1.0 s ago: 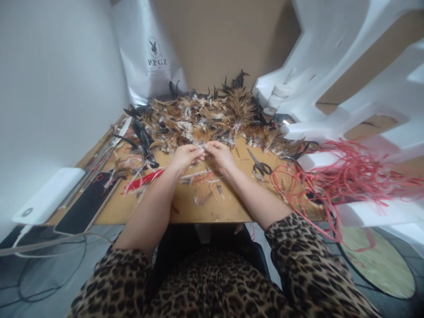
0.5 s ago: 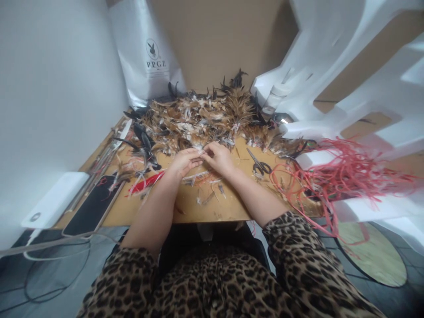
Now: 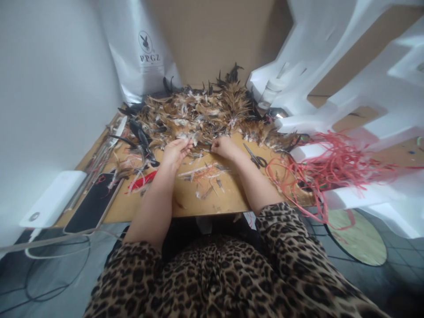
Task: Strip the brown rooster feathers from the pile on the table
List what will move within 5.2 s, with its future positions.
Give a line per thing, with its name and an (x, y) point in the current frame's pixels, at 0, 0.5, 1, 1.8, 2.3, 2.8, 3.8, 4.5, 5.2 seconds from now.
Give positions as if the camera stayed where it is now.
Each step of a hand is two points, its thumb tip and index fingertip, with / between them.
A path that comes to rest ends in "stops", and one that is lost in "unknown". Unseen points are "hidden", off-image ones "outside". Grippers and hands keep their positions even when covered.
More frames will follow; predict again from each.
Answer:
left hand: (189, 140)/(189, 141) (191, 141)/(190, 141) (194, 144)/(194, 144) (199, 146)/(198, 147) (200, 147)/(198, 148) (199, 146)/(199, 146) (200, 148)/(200, 148) (198, 147)/(198, 146) (201, 148)/(202, 149)
right hand: (214, 149)/(213, 151) (210, 148)/(209, 151) (211, 141)/(212, 141) (209, 138)/(209, 143) (204, 157)/(207, 158) (205, 139)/(206, 142) (210, 134)/(210, 140) (210, 136)/(209, 137) (203, 144)/(204, 146)

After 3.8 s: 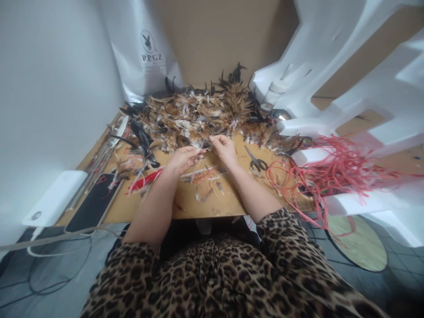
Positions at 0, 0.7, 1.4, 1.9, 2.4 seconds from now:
right hand: (211, 137)/(211, 143) (210, 139)/(209, 139) (204, 146)/(205, 148) stops

